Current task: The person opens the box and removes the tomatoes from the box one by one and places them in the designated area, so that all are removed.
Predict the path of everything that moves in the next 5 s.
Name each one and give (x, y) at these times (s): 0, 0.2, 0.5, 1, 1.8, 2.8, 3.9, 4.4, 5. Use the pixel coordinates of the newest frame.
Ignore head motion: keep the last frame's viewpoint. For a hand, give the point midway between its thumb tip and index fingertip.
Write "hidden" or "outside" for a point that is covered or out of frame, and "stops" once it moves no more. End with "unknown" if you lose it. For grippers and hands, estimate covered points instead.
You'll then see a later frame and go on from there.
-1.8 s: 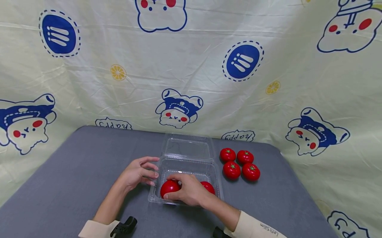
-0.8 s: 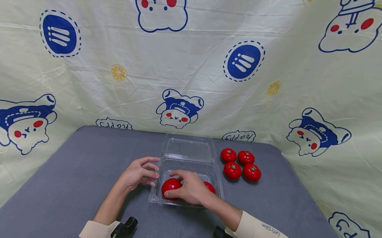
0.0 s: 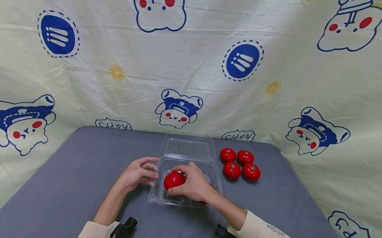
red tomato: (174, 182) (174, 182) (175, 181) (176, 180) (177, 179) (178, 178) (178, 178) (181, 176) (182, 176)
right hand: (177, 181) (178, 181) (179, 178) (181, 177) (182, 177) (182, 177) (182, 177) (185, 177) (186, 175)

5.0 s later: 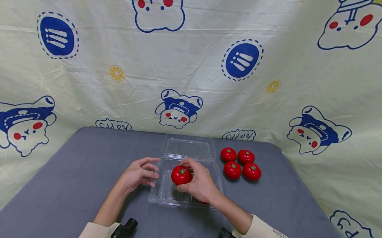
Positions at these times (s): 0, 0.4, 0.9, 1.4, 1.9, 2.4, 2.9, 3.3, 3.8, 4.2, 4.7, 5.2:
red tomato: (181, 176) (181, 176) (182, 176) (186, 173) (197, 169) (213, 167) (225, 170) (232, 174) (236, 183) (237, 185) stops
right hand: (186, 175) (184, 174) (185, 174) (188, 172) (200, 167) (214, 164) (227, 168) (234, 173) (237, 181) (238, 183) stops

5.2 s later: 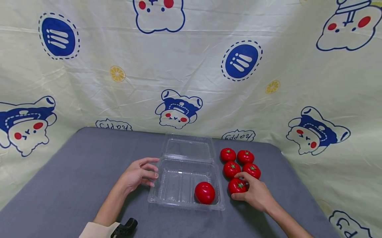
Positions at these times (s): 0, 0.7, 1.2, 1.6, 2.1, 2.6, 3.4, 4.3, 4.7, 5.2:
right hand: (239, 185) (239, 186) (239, 186) (239, 185) (236, 177) (225, 173) (208, 180) (204, 187) stops

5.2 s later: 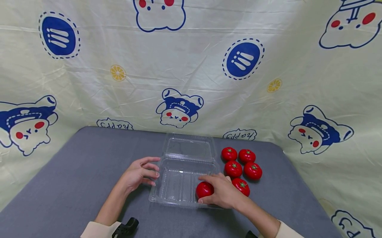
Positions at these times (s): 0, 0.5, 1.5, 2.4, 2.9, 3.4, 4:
red tomato: (205, 192) (206, 191) (204, 190) (203, 179) (206, 175) stops
right hand: (205, 189) (206, 190) (205, 188) (205, 174) (209, 170) stops

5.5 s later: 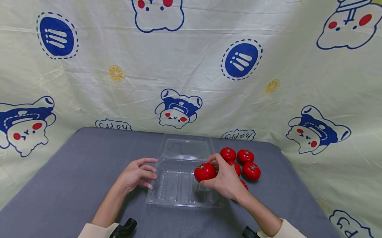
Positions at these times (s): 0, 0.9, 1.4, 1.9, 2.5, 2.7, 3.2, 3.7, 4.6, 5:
red tomato: (205, 173) (205, 172) (207, 172) (215, 169) (231, 170) (236, 170) (253, 174) (260, 182) (258, 188) (258, 188)
right hand: (211, 172) (208, 171) (211, 171) (218, 167) (232, 166) (238, 167) (253, 172) (261, 179) (258, 185) (258, 185)

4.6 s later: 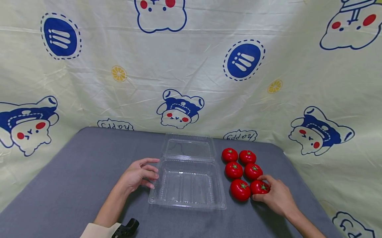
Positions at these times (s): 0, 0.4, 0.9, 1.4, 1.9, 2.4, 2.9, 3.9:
right hand: (260, 186) (260, 186) (260, 186) (260, 186) (260, 186) (261, 186) (260, 174) (239, 152)

